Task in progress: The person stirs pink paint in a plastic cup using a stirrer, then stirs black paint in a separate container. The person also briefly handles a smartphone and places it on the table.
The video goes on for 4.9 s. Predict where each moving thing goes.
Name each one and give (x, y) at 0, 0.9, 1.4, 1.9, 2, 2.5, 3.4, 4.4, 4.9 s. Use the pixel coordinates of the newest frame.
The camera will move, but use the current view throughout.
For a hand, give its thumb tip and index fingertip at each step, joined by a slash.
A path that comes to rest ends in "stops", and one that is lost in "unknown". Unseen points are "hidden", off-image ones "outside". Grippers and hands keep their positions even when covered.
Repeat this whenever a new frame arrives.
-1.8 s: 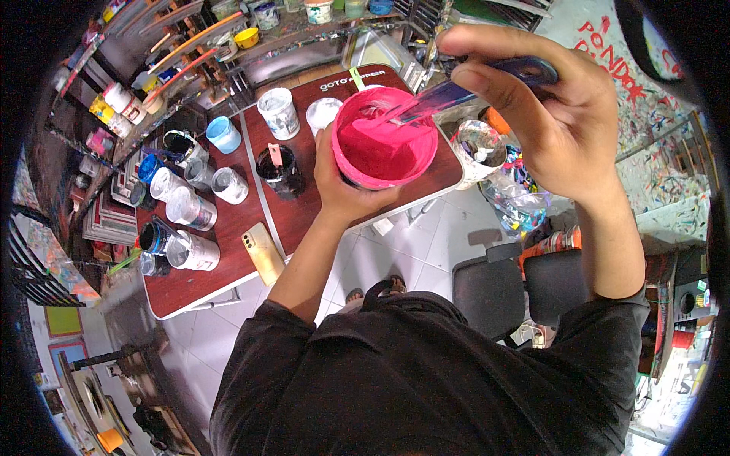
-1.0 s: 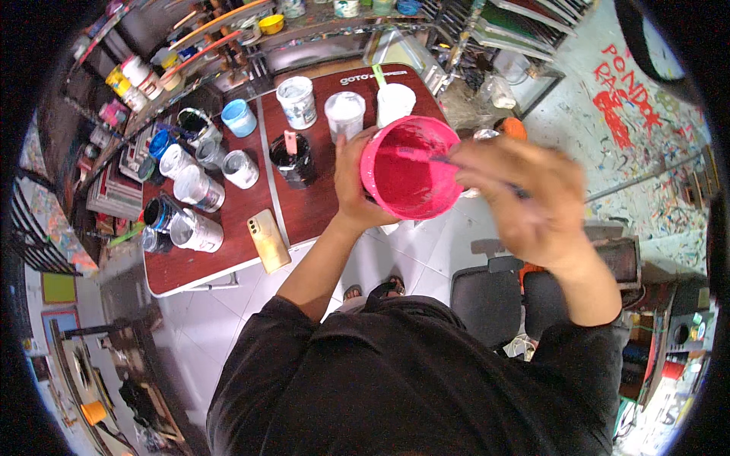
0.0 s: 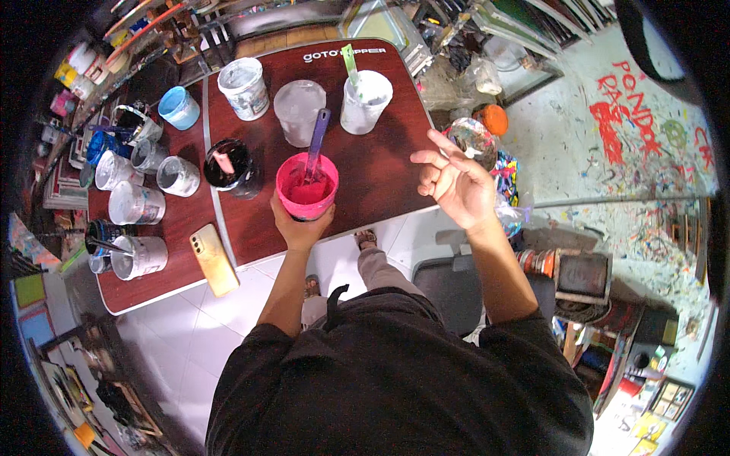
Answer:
pink paint cup: (307, 187) (319, 175) stops
black-handled putty knife: (109, 245) (109, 245) (109, 245) (109, 245) (109, 245) (109, 250) (99, 264) (105, 269) (100, 263)
left hand: (330, 208)/(286, 184) (314, 275)/(272, 295) (284, 393)/(272, 414) (207, 354)/(183, 365) (196, 328)/(169, 336) (172, 271)/(135, 266) (168, 268)/(139, 252) stops
right hand: (457, 159)/(428, 134) (388, 191)/(374, 182) (308, 256)/(295, 247) (200, 249)/(189, 223) (163, 239)/(153, 207) (99, 229)/(106, 240) (93, 256)/(105, 268) (102, 253)/(108, 264) (98, 250)/(110, 265)

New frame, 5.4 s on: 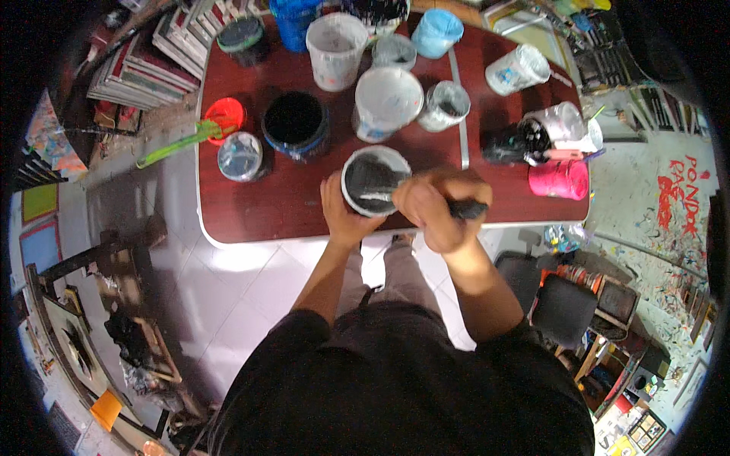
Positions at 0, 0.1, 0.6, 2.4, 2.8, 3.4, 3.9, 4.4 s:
salmon-pink paint spatula: (561, 155) (561, 155) (561, 155) (561, 155) (561, 155) (561, 155) (562, 156) (554, 141)
black-handled putty knife: (424, 202) (414, 194) (410, 174) (421, 155) stops
right hand: (410, 183)/(423, 215) (402, 176)/(413, 205) (406, 140)/(399, 156) unknown

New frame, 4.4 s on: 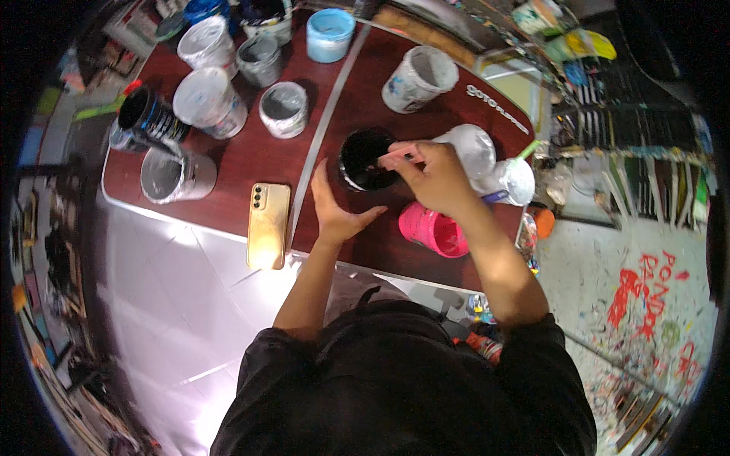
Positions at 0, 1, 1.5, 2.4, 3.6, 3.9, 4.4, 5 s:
black paint container: (367, 160) (355, 166) (374, 171) (381, 172) (384, 172) (384, 172) (384, 174) (391, 175)
salmon-pink paint spatula: (394, 157) (376, 166) (392, 163) (397, 174) (415, 164) (423, 184) (426, 214) (427, 242)
left hand: (380, 207)/(323, 161) (382, 189)/(338, 155) (389, 194)/(346, 162) (395, 195)/(352, 161) (395, 199)/(351, 161) (395, 197)/(353, 158) (401, 200)/(357, 159) (398, 202)/(363, 158)
right hand: (391, 159)/(390, 153) (402, 171)/(401, 165) (426, 173)/(422, 166) (422, 173)/(420, 167) (451, 171)/(453, 169) (450, 199)/(445, 196) (452, 251)/(451, 248) (455, 297)/(455, 297)

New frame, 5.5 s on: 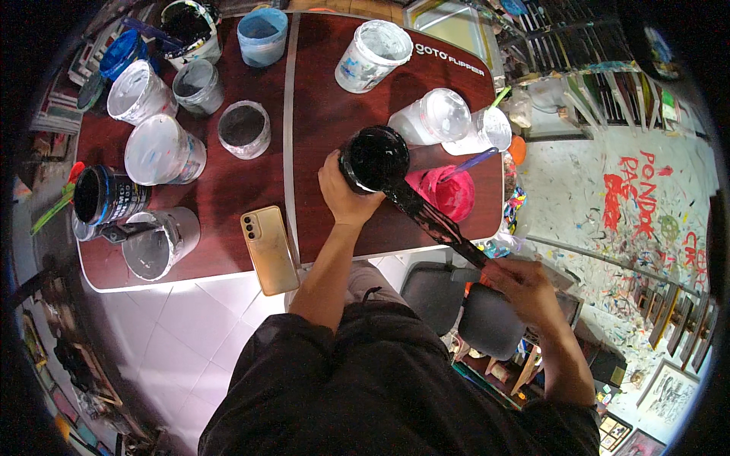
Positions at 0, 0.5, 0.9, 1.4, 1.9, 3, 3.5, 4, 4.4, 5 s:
black paint container: (374, 160) (372, 158) (369, 156) (368, 156) (370, 155) (373, 159) (380, 182) (374, 189) (373, 184) (379, 194)
salmon-pink paint spatula: (439, 226) (467, 219) (416, 197) (400, 194) (404, 213) (459, 213) (458, 198) (429, 240) (434, 211) (433, 218)
left hand: (381, 183)/(340, 150) (385, 182)/(341, 149) (382, 182)/(340, 146) (381, 181)/(340, 147) (380, 181)/(338, 145) (384, 183)/(344, 143) (383, 199)/(363, 158) (376, 201)/(355, 168) (380, 202)/(351, 164) (382, 208)/(358, 170)
right hand: (489, 271)/(485, 272) (508, 277)/(505, 263) (454, 256)/(449, 238) (420, 256)/(419, 232) (435, 286)/(431, 260) (520, 276)/(513, 255) (516, 251)/(502, 215) (480, 276)/(469, 268) (477, 248)/(472, 232) (466, 258)/(455, 221)

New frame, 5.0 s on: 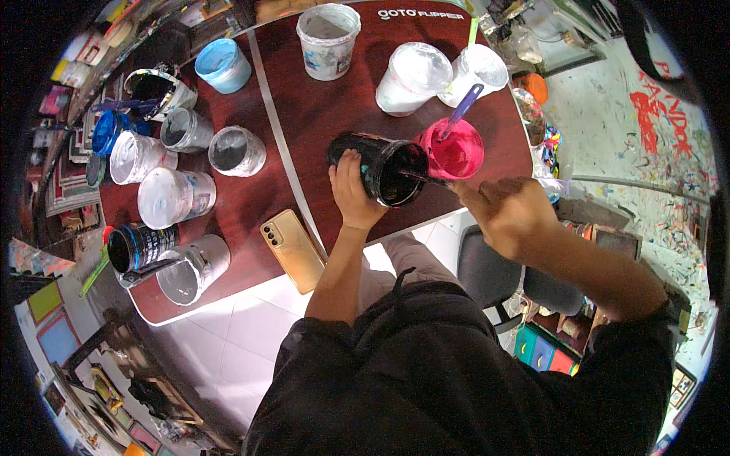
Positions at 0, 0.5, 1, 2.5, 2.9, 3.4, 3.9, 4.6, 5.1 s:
black paint container: (383, 169) (378, 163) (376, 167) (346, 143) stops
salmon-pink paint spatula: (433, 180) (423, 173) (428, 175) (416, 165) (417, 166) (404, 171) (427, 199) (413, 178) (391, 169)
left hand: (393, 182)/(353, 152) (390, 180)/(353, 151) (390, 181)/(349, 151) (377, 165)/(320, 141) stops
right hand: (483, 215)/(458, 177) (480, 208)/(455, 178) (491, 201)/(461, 174) (462, 221)/(461, 204) (462, 221)/(461, 204) (454, 218)/(448, 209) (482, 249)/(478, 242) (471, 230)/(468, 207) (432, 225)/(423, 203)

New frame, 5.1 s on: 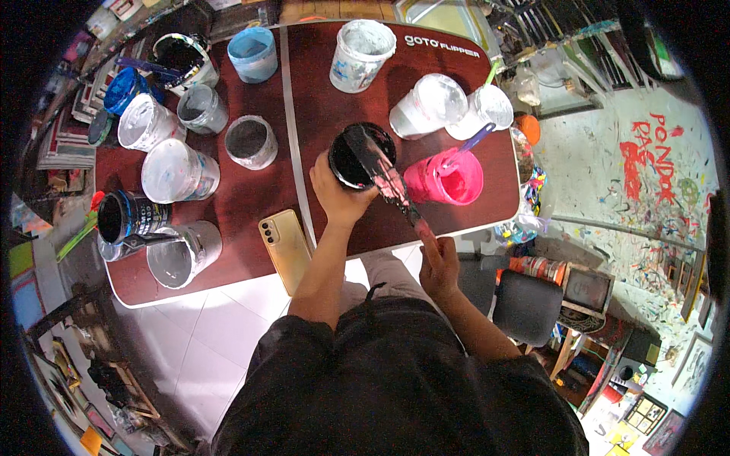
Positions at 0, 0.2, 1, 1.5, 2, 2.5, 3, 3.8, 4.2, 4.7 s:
salmon-pink paint spatula: (394, 187) (392, 188) (426, 223) (410, 168) (393, 151) (378, 135) stops
left hand: (382, 179)/(337, 150) (381, 179)/(336, 151) (384, 176)/(336, 148) (374, 179)/(336, 152) (380, 179)/(327, 147) (349, 308)/(306, 312) (266, 370)/(249, 367) (233, 318)/(206, 309) (285, 256)/(264, 241) (378, 226)/(367, 206)
right hand: (425, 243)/(421, 222) (428, 253)/(423, 228) (478, 290)/(469, 272) (477, 202)/(445, 177) (380, 151)/(371, 123) (450, 283)/(483, 252) (436, 299)/(458, 270) (377, 339)/(379, 287) (452, 254)/(451, 206) (540, 238)/(542, 201)

